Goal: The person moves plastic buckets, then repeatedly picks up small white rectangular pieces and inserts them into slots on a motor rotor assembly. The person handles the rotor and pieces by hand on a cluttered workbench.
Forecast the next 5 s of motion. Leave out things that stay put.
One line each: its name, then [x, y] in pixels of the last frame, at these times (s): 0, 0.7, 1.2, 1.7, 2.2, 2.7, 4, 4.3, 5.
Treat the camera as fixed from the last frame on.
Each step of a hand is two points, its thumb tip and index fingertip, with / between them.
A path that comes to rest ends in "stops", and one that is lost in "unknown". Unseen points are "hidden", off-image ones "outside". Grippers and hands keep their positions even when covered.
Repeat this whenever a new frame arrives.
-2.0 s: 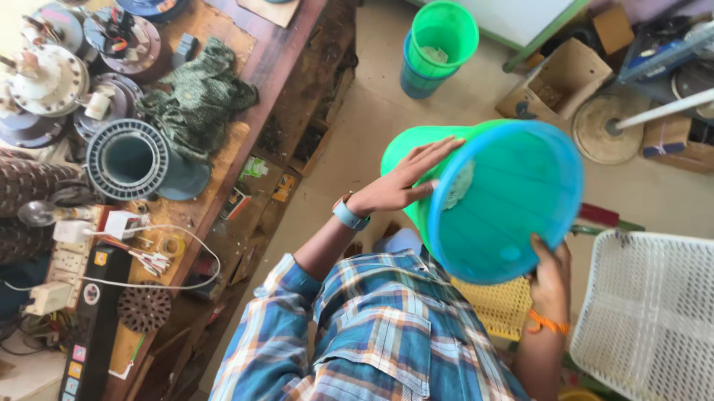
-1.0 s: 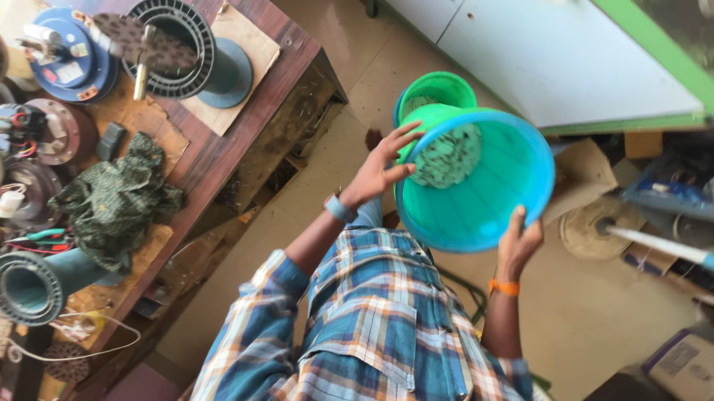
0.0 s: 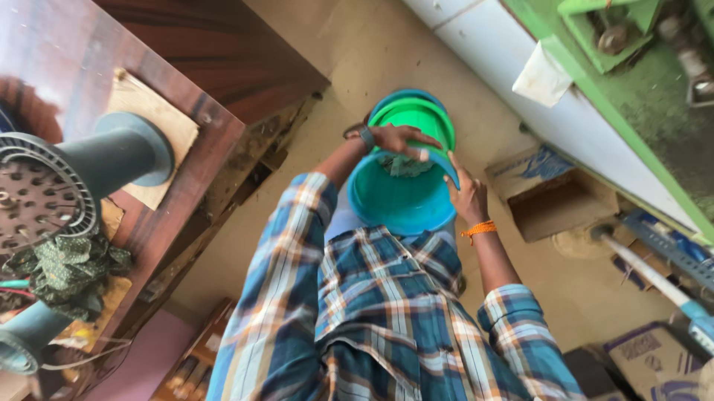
light blue plastic bucket: [404, 189] [409, 193] [561, 212] [590, 226] [461, 158] [373, 174] [353, 196] [403, 139] [401, 116]
green plastic bucket: [413, 120] [426, 128] [410, 146] [383, 181] [335, 299] [349, 290] [353, 281] [411, 248] [425, 142]
green plastic bucket: [413, 107] [413, 107] [396, 109] [404, 122] [366, 199] [355, 200] [357, 235] [400, 181] [417, 111]
left hand: [439, 161]/[453, 150] [436, 127]/[437, 114] [396, 141]/[373, 100] [348, 195]/[334, 183] [320, 325]/[316, 296] [344, 329]/[340, 296] [340, 298]/[333, 285] [369, 284]/[359, 260] [395, 193]/[366, 177]
right hand: [436, 162]/[442, 132] [444, 191]/[446, 165] [631, 231]/[639, 207] [631, 271]/[644, 247] [473, 176]/[487, 145] [369, 224]/[358, 216] [446, 165]/[450, 155] [474, 205]/[472, 193] [404, 145]/[401, 127]

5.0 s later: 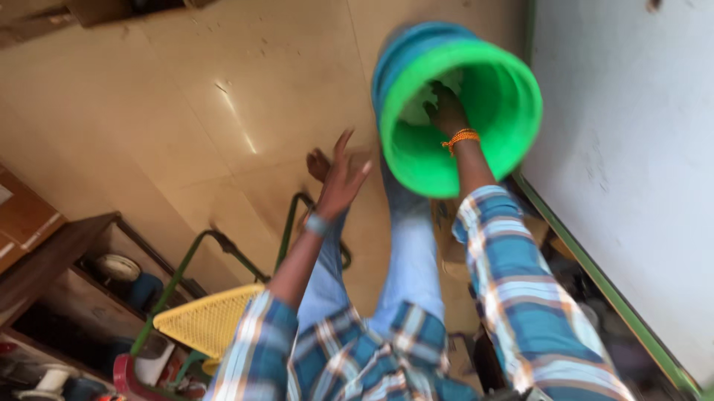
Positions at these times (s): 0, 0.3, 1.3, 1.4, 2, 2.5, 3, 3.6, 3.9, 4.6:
left hand: [377, 159]/[350, 114] [283, 235]/[280, 226] [96, 219]/[101, 199] [43, 210]/[39, 193] outside outside outside unknown
right hand: [409, 97]/[416, 71] [390, 95]/[414, 59] unknown

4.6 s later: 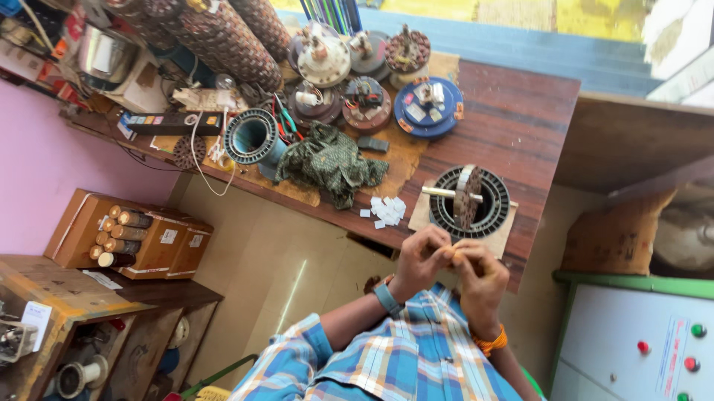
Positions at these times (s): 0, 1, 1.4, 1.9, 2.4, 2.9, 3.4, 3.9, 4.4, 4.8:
slotted metal rotor with shaft: [465, 197] [465, 197] [466, 198] [470, 195] [469, 198] [492, 218] [499, 216] [500, 213] [501, 216] [493, 211]
small white rectangular piece: [452, 252] [472, 198] [474, 198] [477, 198] [495, 205] [513, 212] [533, 220] [523, 213] hidden hidden
left hand: [450, 248]/[444, 249] [460, 226]/[458, 186] [460, 227]/[459, 188] [470, 222]/[468, 180] [472, 225]/[468, 184] [497, 256]/[493, 204] [519, 262]/[499, 201] [518, 253]/[507, 204] [508, 254]/[510, 204] [501, 248]/[495, 194]
right hand: [455, 255]/[455, 252] [475, 196]/[478, 196] [472, 197]/[477, 196] [482, 199]/[487, 195] [481, 200]/[484, 195] [514, 222]/[516, 219] [544, 225]/[540, 220] [528, 216]/[530, 215] [528, 221]/[534, 220] [511, 215]/[519, 217]

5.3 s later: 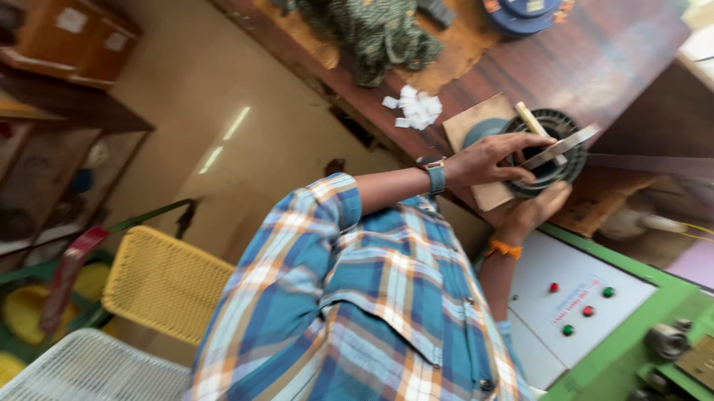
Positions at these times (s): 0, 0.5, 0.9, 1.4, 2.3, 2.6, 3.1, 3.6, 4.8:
slotted metal rotor with shaft: [557, 149] [553, 125] [553, 125] [553, 125] [553, 125] [553, 125] [554, 121] [556, 122] [556, 128]
small white rectangular piece: [402, 123] [402, 120] [408, 140] [460, 159] [497, 189] [542, 177] [545, 135] hidden hidden
left hand: [526, 181]/[549, 139] [388, 141]/[404, 117] [408, 137]/[411, 132] [453, 161]/[458, 151] [493, 180]/[479, 177] [509, 157]/[507, 149] [521, 140]/[550, 97] [522, 140]/[536, 107] [547, 135]/[548, 108]
right hand: [546, 170]/[538, 161] [522, 191]/[513, 186] [492, 179]/[484, 175] [464, 157]/[463, 150] [491, 188]/[498, 183] [534, 182]/[534, 186] [544, 133]/[551, 131] [534, 136]/[544, 132] [566, 143]/[571, 141]

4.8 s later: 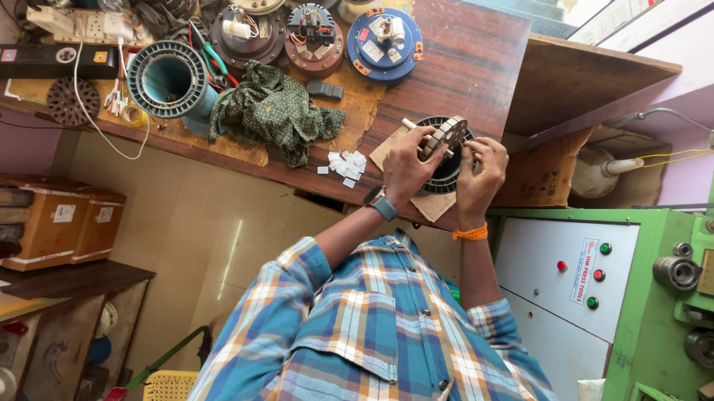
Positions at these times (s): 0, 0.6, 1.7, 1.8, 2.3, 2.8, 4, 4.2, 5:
slotted metal rotor with shaft: [444, 139] [457, 157] [436, 131] [436, 130] [436, 132] [435, 134] stops
small white rectangular piece: [322, 170] [322, 170] [322, 170] [322, 170] [322, 170] [322, 170] [307, 170] [322, 182] [395, 203]
left hand: [446, 146]/[435, 127] [448, 174]/[449, 143] [434, 146]/[426, 125] [434, 147]/[428, 127] [435, 148]/[431, 127] [437, 152]/[430, 127] [315, 156]/[318, 151] [321, 177]/[311, 141] [387, 209]/[391, 180]
right hand: [464, 145]/[467, 142] [468, 154]/[475, 140] [443, 151]/[441, 135] [444, 153]/[441, 133] [446, 157]/[442, 139] [451, 155]/[444, 135] [439, 220]/[430, 210] [412, 216]/[405, 206] [401, 199]/[397, 194]

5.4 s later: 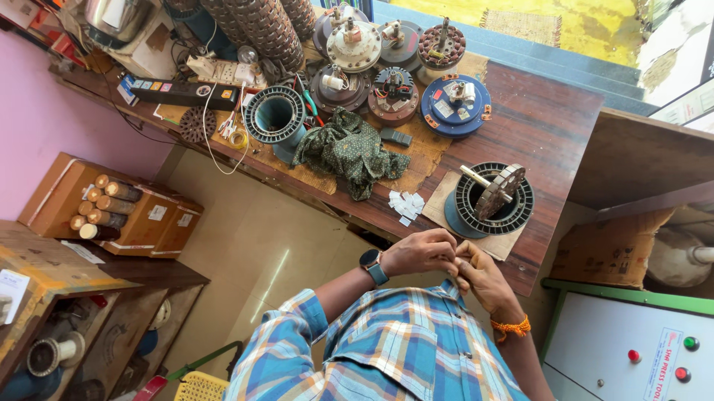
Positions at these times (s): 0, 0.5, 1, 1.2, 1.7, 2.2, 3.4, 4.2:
small white rectangular piece: [456, 260] [463, 243] [472, 245] [478, 245] [497, 205] hidden hidden hidden
left hand: [453, 272]/[449, 260] [465, 252]/[450, 245] [470, 236]/[463, 242] [476, 236]/[469, 242] [487, 214]/[489, 189] [490, 209]/[494, 179] [492, 213]/[495, 183] [488, 207]/[487, 183]
right hand: [456, 256]/[453, 258] [462, 247]/[461, 245] [472, 251]/[476, 245] [481, 246]/[478, 244] [499, 208]/[504, 206] [502, 196]/[507, 195] [511, 192]/[512, 190] [514, 216]/[509, 195]

